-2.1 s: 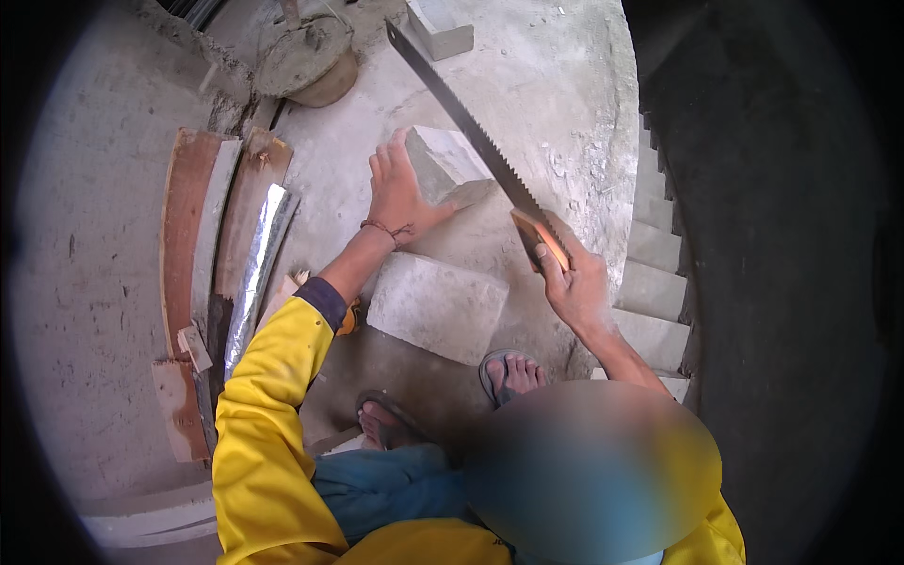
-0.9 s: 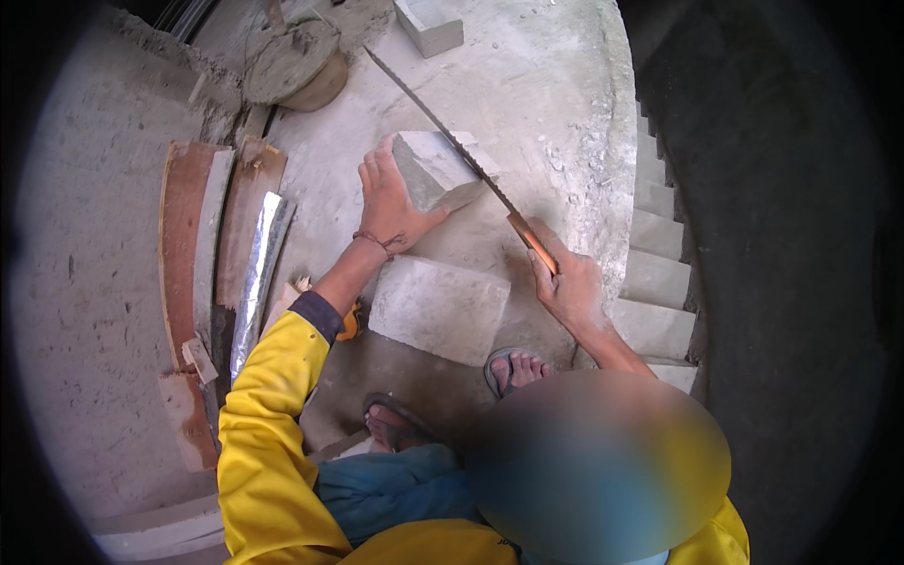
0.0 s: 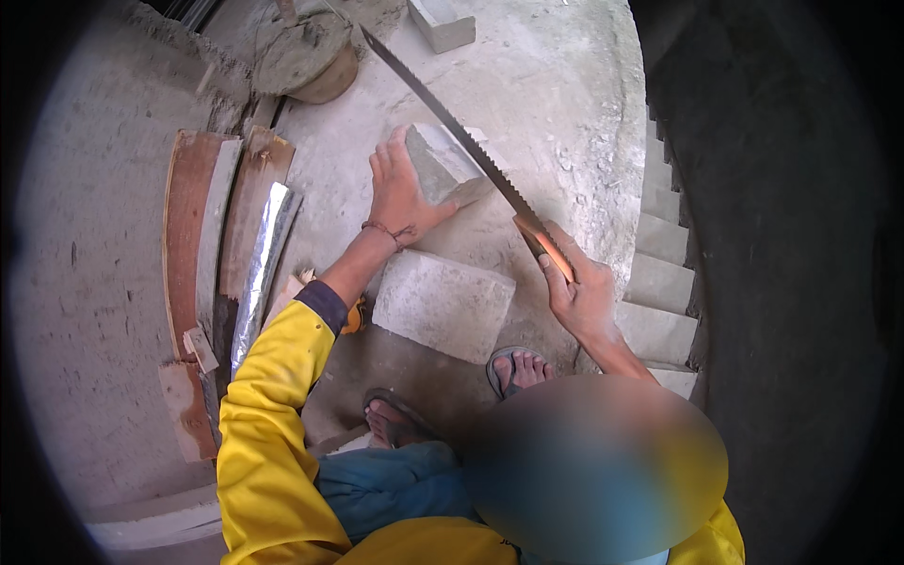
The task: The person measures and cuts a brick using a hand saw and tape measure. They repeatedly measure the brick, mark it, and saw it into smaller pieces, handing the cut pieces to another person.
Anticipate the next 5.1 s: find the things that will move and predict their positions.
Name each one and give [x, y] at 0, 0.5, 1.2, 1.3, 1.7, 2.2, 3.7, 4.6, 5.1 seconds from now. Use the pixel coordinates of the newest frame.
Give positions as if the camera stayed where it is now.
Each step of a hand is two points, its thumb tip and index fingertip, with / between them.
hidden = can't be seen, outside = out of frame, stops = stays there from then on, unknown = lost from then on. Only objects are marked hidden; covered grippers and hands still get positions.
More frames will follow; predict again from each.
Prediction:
hand saw with orange handle: [483, 161] [513, 146] [500, 139] [468, 155] [483, 170] [511, 169] [524, 145] [513, 149] [505, 165]
right hand: [548, 262]/[551, 228] [557, 251]/[565, 215] [555, 256]/[566, 217] [547, 258]/[552, 222] [560, 264]/[556, 226] [559, 248]/[564, 220] [561, 229]/[566, 193] [551, 229]/[551, 197] [551, 235]/[551, 202]

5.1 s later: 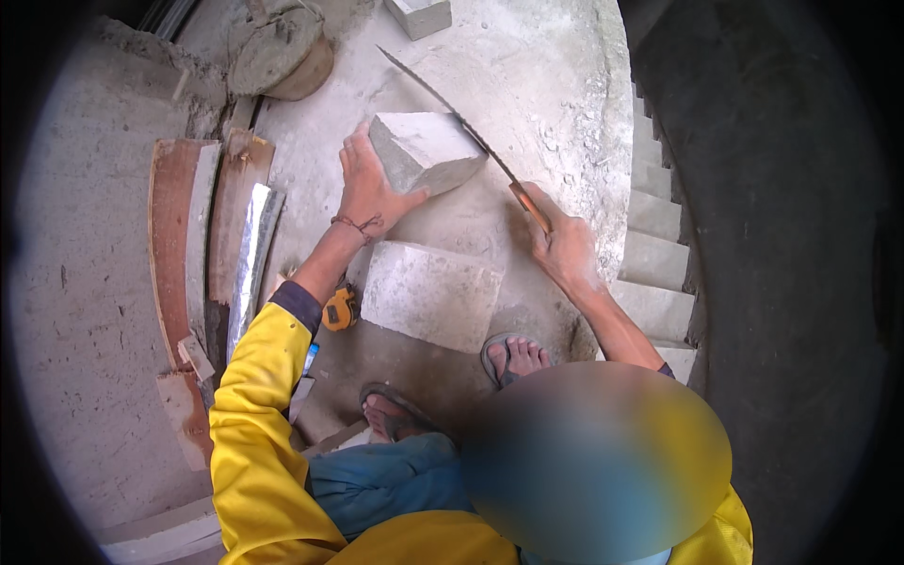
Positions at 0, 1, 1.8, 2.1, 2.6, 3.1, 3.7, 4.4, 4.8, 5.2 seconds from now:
hand saw with orange handle: [484, 147] [504, 132] [531, 148] [535, 154] [525, 162] [487, 146] [496, 145] [558, 137] [531, 130] [551, 138]
small cut grey brick: [426, 148] [430, 144] [438, 128] [432, 142] [403, 157] [415, 164] [414, 164] [418, 161] [394, 171] [417, 171]
right hand: [537, 216]/[535, 182] [546, 215]/[546, 177] [570, 235]/[583, 207] [575, 255]/[589, 227] [557, 256]/[569, 228] [527, 230]/[532, 194] [552, 237]/[554, 201] [602, 206]/[595, 198] [583, 206]/[608, 188] [572, 223]/[618, 204]

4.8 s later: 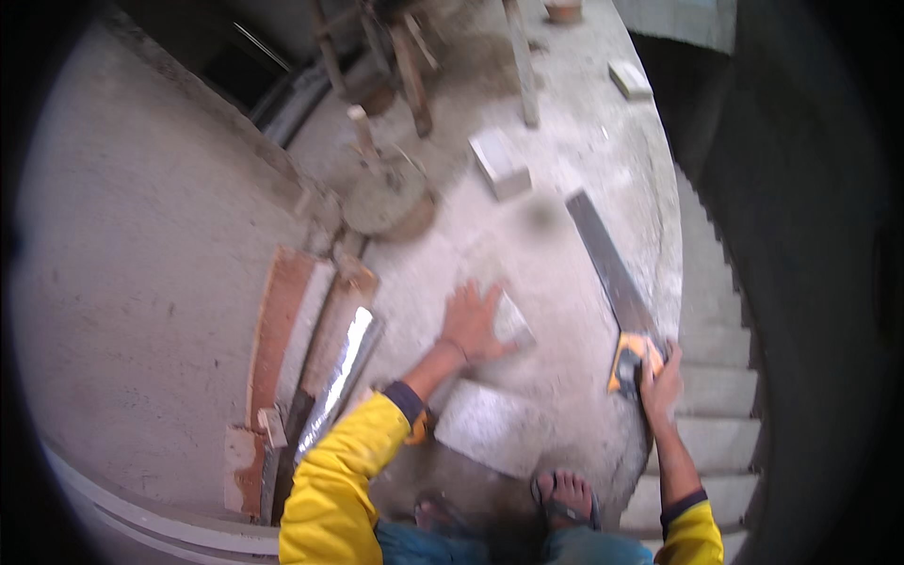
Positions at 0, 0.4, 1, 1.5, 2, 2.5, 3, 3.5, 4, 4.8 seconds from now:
hand saw with orange handle: [616, 290] [664, 338] [670, 272] [696, 248] [701, 225] [646, 239] [671, 217] [655, 249] [649, 245] [663, 283]
small cut grey brick: [500, 322] [518, 323] outside hidden hidden hidden hidden hidden hidden hidden
large flat grey brick: [489, 428] [489, 428] [489, 428] hidden hidden hidden hidden hidden hidden [492, 385]
left hand: [520, 344]/[507, 278] [532, 316]/[497, 272] outside unknown
right hand: [654, 357]/[677, 339] [645, 372]/[687, 352] [641, 381]/[692, 359] [635, 384]/[692, 362] [644, 376]/[697, 365] [622, 386]/[676, 379] [624, 382]/[681, 346] [627, 400]/[687, 373] [626, 395]/[685, 369] [628, 383]/[684, 357]

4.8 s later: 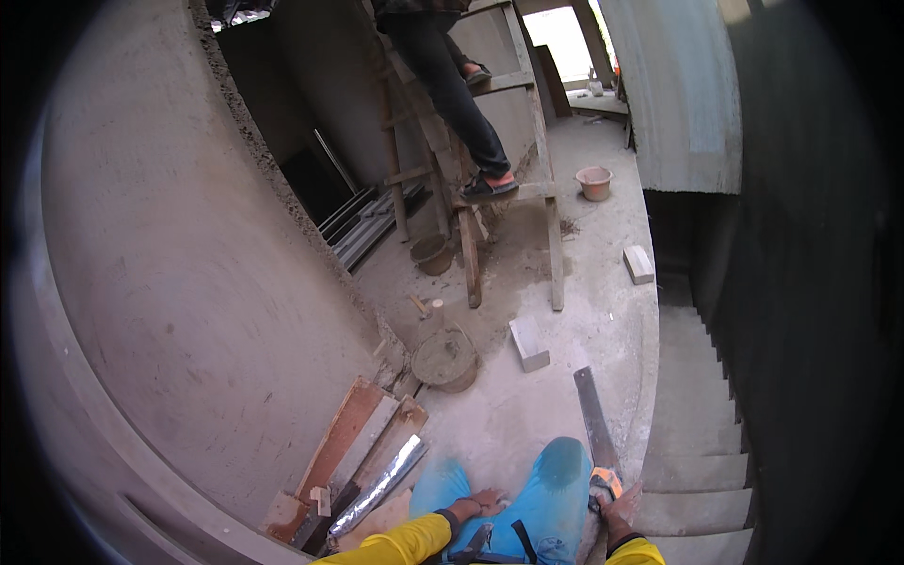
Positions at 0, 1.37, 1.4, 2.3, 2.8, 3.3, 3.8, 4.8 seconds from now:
large flat grey brick: [494, 503] [510, 516] [509, 515] [502, 513] [500, 513] [500, 512] [500, 517] [467, 466]
left hand: [507, 507]/[508, 492] [523, 512]/[527, 498] [523, 513]/[527, 499] [521, 511]/[527, 494] [520, 513]/[527, 495] [516, 511]/[521, 495] [520, 523]/[527, 514] [492, 480]/[452, 452]
right hand: [597, 503]/[642, 482] [549, 470]/[585, 439] [547, 469]/[582, 438] [538, 458]/[566, 441] [538, 458]/[569, 436] [530, 457]/[561, 435] [536, 467]/[564, 441] [551, 484]/[574, 457]

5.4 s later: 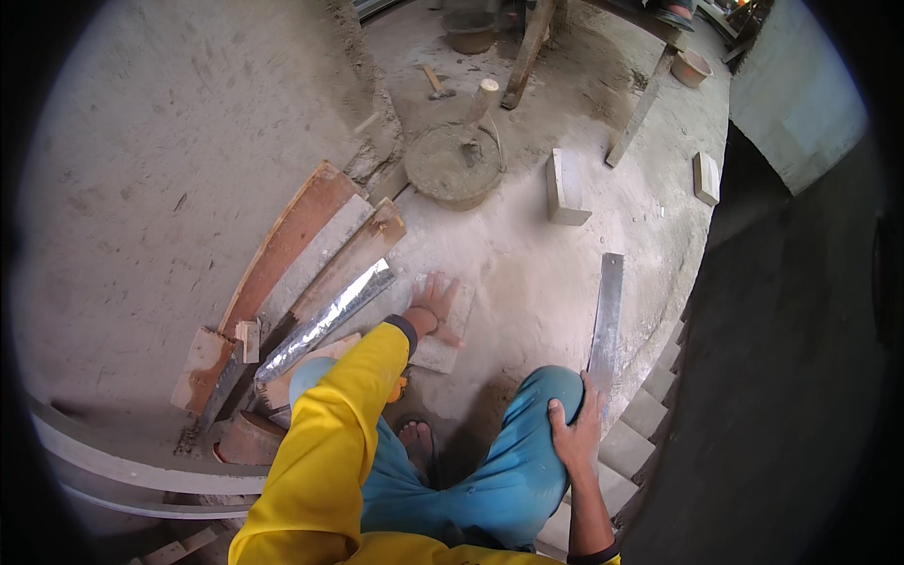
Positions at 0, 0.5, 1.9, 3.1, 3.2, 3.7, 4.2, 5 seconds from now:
mortar bucket with wire handle: [470, 31] [470, 31] [470, 31] [470, 31] [470, 31] [475, 103] [474, 41] [784, 136]
left hand: [455, 349]/[452, 274] [455, 374]/[446, 330] unknown
right hand: [554, 405]/[588, 375] [524, 487]/[561, 444] [507, 85]/[511, 100] [484, 95]/[489, 114] [494, 108]/[505, 129] [489, 56]/[501, 72] [495, 28]/[506, 51] [774, 54]/[776, 87]

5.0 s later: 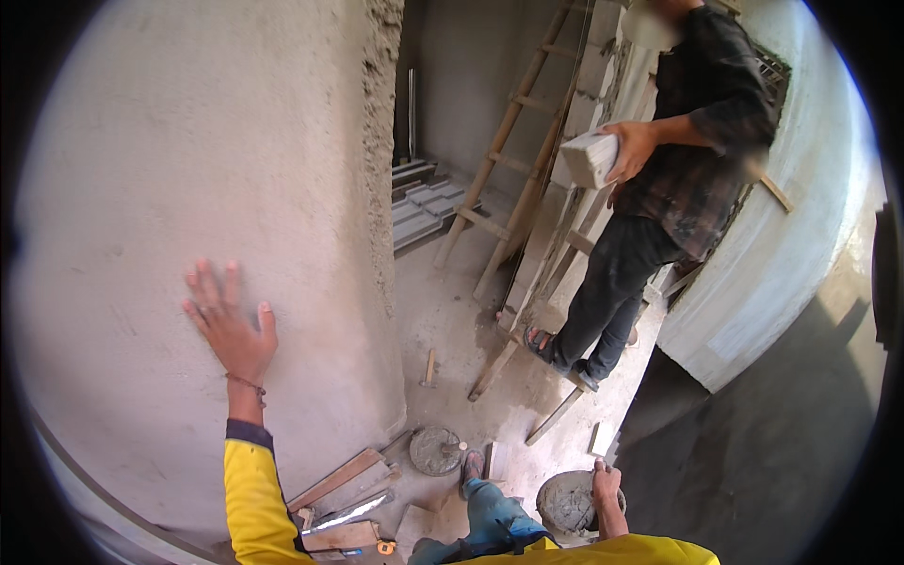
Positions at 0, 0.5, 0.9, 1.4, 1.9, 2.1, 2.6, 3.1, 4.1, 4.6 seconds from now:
mortar bucket with wire handle: [571, 503] [574, 449] [557, 369] [642, 339] [681, 352] [673, 351] hidden hidden hidden hidden
trowel with wooden handle: [455, 448] [455, 448] [455, 448] [455, 448] [455, 448] [455, 448] [455, 448] [444, 456] [514, 324] [578, 236]
left hand: [260, 303]/[232, 260] [273, 298]/[245, 265] [265, 298]/[234, 263] [258, 298]/[223, 265] [253, 301]/[216, 265] [259, 305]/[225, 265] [220, 311]/[182, 280] [64, 315]/[42, 295] [250, 315]/[229, 283] [246, 320]/[231, 287]
right hand: [597, 461]/[595, 470] [624, 404]/[614, 411] [608, 339]/[607, 352] [697, 315]/[691, 314] [747, 298]/[742, 298] [739, 302]/[738, 308] [527, 407]/[531, 399] [445, 467]/[441, 454] [518, 333]/[513, 335] [584, 241]/[578, 246]

